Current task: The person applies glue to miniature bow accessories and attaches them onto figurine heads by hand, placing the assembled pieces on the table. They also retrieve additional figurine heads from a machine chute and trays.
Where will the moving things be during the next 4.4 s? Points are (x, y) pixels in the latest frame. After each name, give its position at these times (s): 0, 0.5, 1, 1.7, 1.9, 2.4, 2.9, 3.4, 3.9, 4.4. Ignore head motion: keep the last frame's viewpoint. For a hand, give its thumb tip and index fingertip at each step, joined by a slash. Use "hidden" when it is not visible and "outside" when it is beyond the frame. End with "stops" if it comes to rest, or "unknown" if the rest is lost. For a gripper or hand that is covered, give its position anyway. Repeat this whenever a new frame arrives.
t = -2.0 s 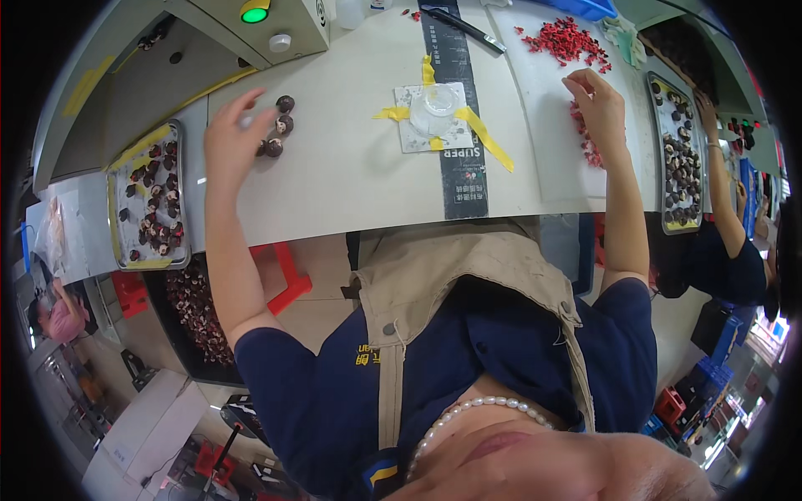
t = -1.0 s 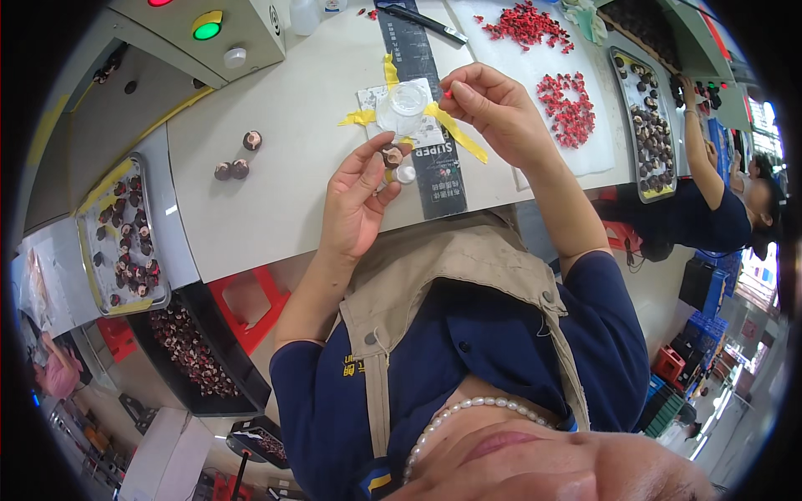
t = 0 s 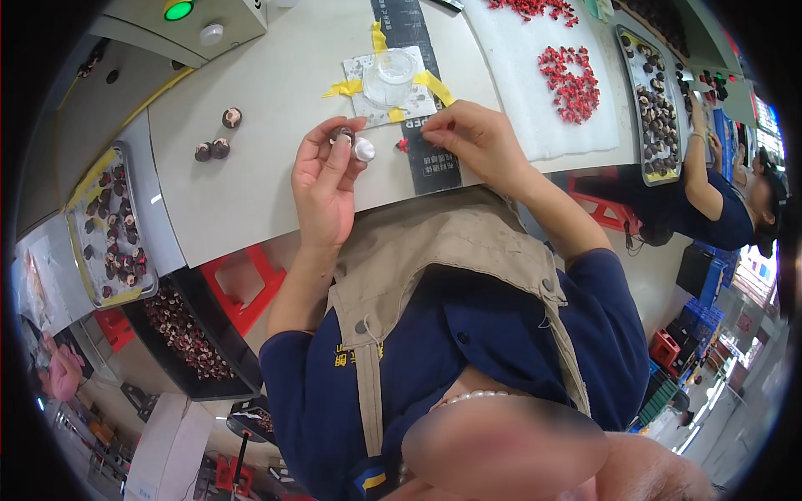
brown-haired figurine head: (342, 137) (372, 141) (382, 140) (387, 144) (389, 144) (400, 131) (409, 132) (419, 132) (429, 134) (420, 123)
miniature red bow: (402, 145) (415, 124) (430, 101) (404, 61) (400, 62) (418, 84) (420, 129) (429, 133) (424, 125) (419, 118)
left hand: (343, 140)/(341, 117) (365, 149)/(367, 117) (379, 148)/(381, 117) (385, 152)/(391, 121) (386, 152)/(392, 121) (394, 138)/(398, 109) (403, 137)/(402, 110) (412, 145)/(409, 116) (426, 149)/(418, 120) (401, 124)/(410, 108)
right hand: (434, 131)/(431, 124) (404, 155)/(413, 140) (440, 98)/(433, 96) (408, 51)/(409, 45) (403, 52)/(405, 47) (423, 73)/(433, 70) (422, 116)/(430, 110) (436, 121)/(452, 119) (439, 133)/(457, 135) (440, 134)/(436, 106)

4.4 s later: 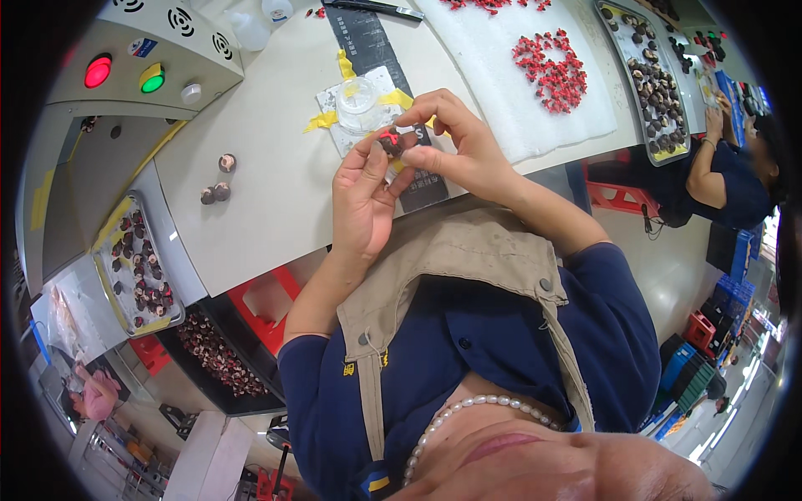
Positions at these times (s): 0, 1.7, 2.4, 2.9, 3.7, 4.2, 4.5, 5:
brown-haired figurine head: (391, 144) (378, 152) (397, 144) (222, 182) (169, 183) stops
brown-haired figurine head: (227, 163) (227, 163) (227, 163) (227, 163) (220, 149) (353, 149) (367, 156) (359, 169)
miniature red bow: (391, 138) (370, 150) (397, 140) (229, 174) (190, 182) (172, 187) stops
miniature red bow: hidden hidden hidden hidden (545, 41) (515, 25) (474, 59) (364, 89)
left hand: (375, 147)/(384, 128) (368, 163)/(370, 133) (396, 155)/(390, 123) (237, 179)/(221, 166) (228, 153)/(221, 137) (355, 160)/(346, 130) (362, 163)/(358, 136) (354, 176)/(353, 149)
right hand: (412, 151)/(405, 124) outside (422, 152)/(415, 133) outside (555, 42)/(557, 37) (520, 27)/(520, 23) (482, 65)/(479, 57) (371, 83)/(373, 75)

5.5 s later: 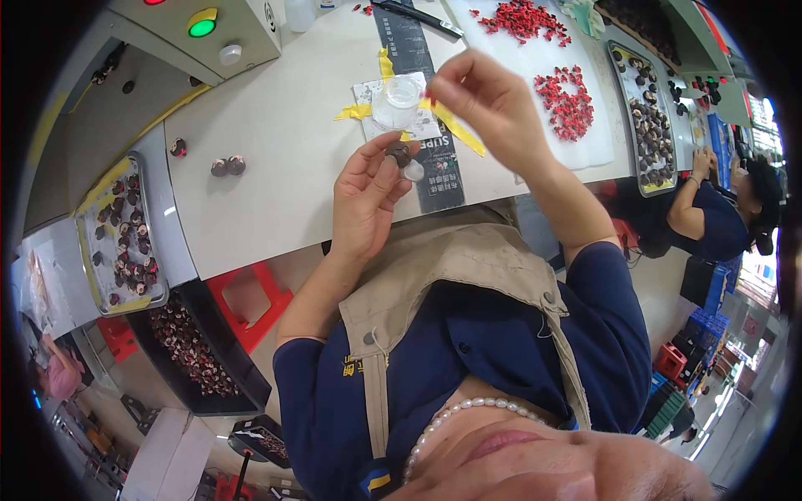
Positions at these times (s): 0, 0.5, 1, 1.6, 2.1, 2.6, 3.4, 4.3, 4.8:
brown-haired figurine head: (399, 154) (419, 149) (430, 151) (423, 157) (123, 240) hidden hidden hidden hidden
brown-haired figurine head: (236, 164) (236, 164) (236, 164) (236, 164) (236, 164) (234, 162) (379, 130) (376, 151) (381, 153)
miniature red bow: (430, 96) (429, 146) (437, 152) (429, 160) hidden hidden hidden hidden hidden
miniature red bow: hidden hidden hidden hidden hidden hidden (475, 93) (410, 85) (410, 70)
left hand: (393, 161)/(394, 133) (418, 157)/(412, 131) (426, 164)/(414, 135) (419, 170)/(410, 139) (131, 233)/(120, 233) (246, 166)/(238, 143) (355, 136)/(365, 114) (366, 154)/(371, 131) (375, 157)/(376, 133)
right hand: (436, 90)/(434, 87) (438, 141)/(443, 137) (444, 144)/(458, 141) (449, 148)/(455, 144) (538, 73)/(538, 69) (541, 66)/(540, 62) (485, 85)/(475, 82) (418, 78)/(425, 75) (425, 68)/(432, 67)

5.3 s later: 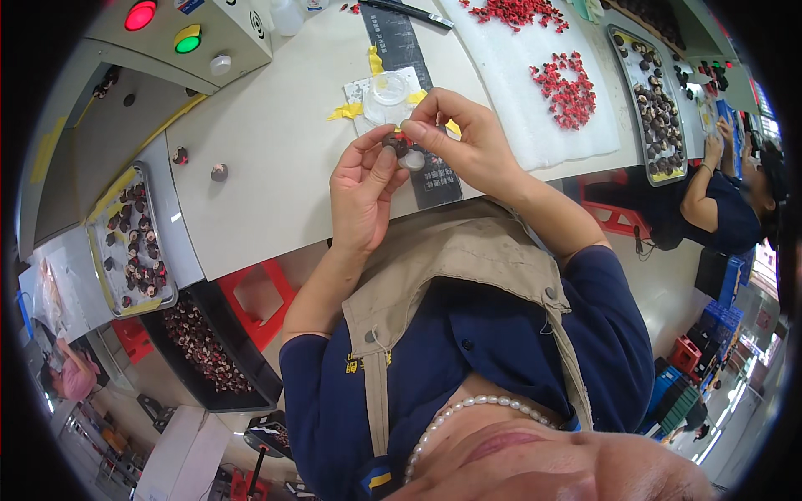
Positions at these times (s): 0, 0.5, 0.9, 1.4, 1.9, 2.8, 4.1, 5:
brown-haired figurine head: (395, 145) (405, 144) (420, 145) (412, 149) (144, 240) hidden hidden hidden
brown-haired figurine head: (219, 173) (219, 173) (219, 173) (219, 173) (219, 173) (374, 174) (420, 146) (152, 211)
miniature red bow: (401, 137) (413, 143) (414, 146) (416, 149) hidden hidden hidden hidden
miniature red bow: hidden hidden hidden hidden hidden (390, 82) (425, 143) hidden
left hand: (388, 151)/(386, 127) (403, 157)/(391, 128) (419, 158)/(407, 131) (408, 162)/(397, 133) (148, 225)/(134, 226) (369, 179)/(373, 152) (413, 156)/(409, 130) (158, 195)/(150, 189)
right hand: (411, 131)/(417, 127) (420, 136)/(428, 132) (427, 142)/(445, 139) (482, 109)/(484, 108) (533, 63)/(536, 61) (400, 74)/(405, 70) (430, 136)/(441, 133) (467, 114)/(466, 108)

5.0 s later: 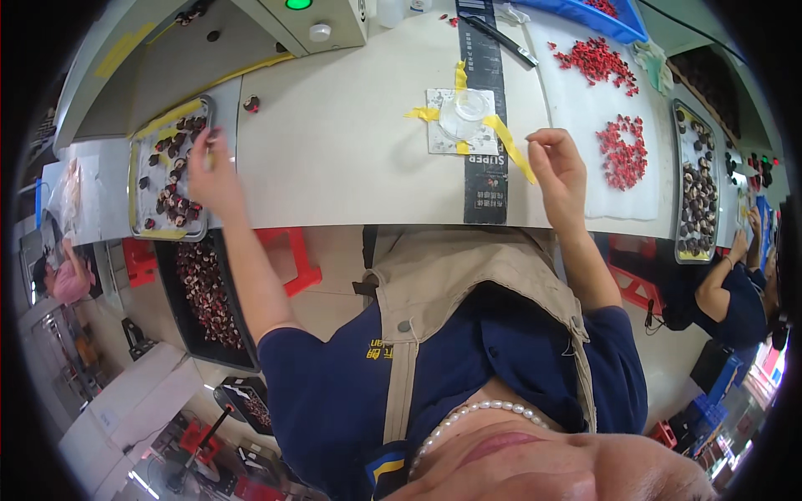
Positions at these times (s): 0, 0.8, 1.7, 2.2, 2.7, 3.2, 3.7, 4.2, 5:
brown-haired figurine head: (252, 104) (209, 106) hidden hidden hidden hidden hidden hidden hidden
brown-haired figurine head: (281, 46) (281, 46) (295, 76) (419, 120) (437, 157) (434, 162) (469, 156) (477, 154) (487, 164)
miniature red bow: hidden hidden hidden (600, 94) (486, 108) (469, 99) (474, 153) hidden hidden
left hand: (217, 136)/(210, 128) (214, 103)/(211, 95) (280, 78)/(282, 63) (403, 130)/(408, 103) (430, 163)/(434, 139) (431, 167)/(436, 143) (458, 164)/(461, 139) (464, 164)/(463, 136) (477, 179)/(478, 149)
right hand: (530, 148)/(530, 142) (552, 142)/(552, 142) (612, 114)/(614, 109) (603, 98)/(599, 94) (496, 109)/(499, 101) (479, 95)/(485, 93) (484, 146)/(488, 144) (488, 151)/(495, 147) (492, 160)/(500, 162)

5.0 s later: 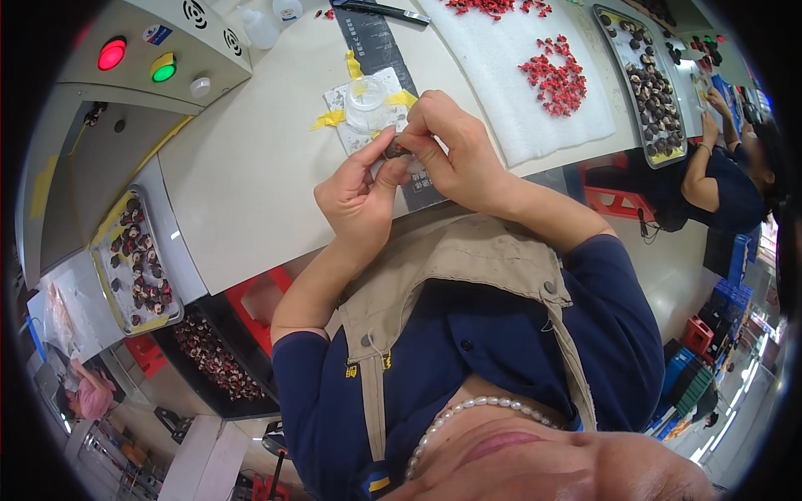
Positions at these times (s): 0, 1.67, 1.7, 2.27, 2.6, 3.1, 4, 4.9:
bunch of brown figurine heads: hidden hidden hidden hidden (203, 65) (199, 72) (188, 111) (204, 132)
left hand: (402, 162)/(392, 130) (104, 103)/(95, 108) (105, 107)/(97, 111) (136, 65)/(132, 67) (172, 11)/(171, 15) (171, 51)/(176, 41) (159, 87)/(156, 82) (187, 88)/(184, 73)
right hand: (410, 137)/(418, 136) (505, 138)/(506, 139) (505, 139)/(507, 141) (501, 135)/(503, 137) (497, 130)/(500, 132) (298, 200)/(283, 192) (193, 180)/(169, 128) (201, 190)/(176, 142)

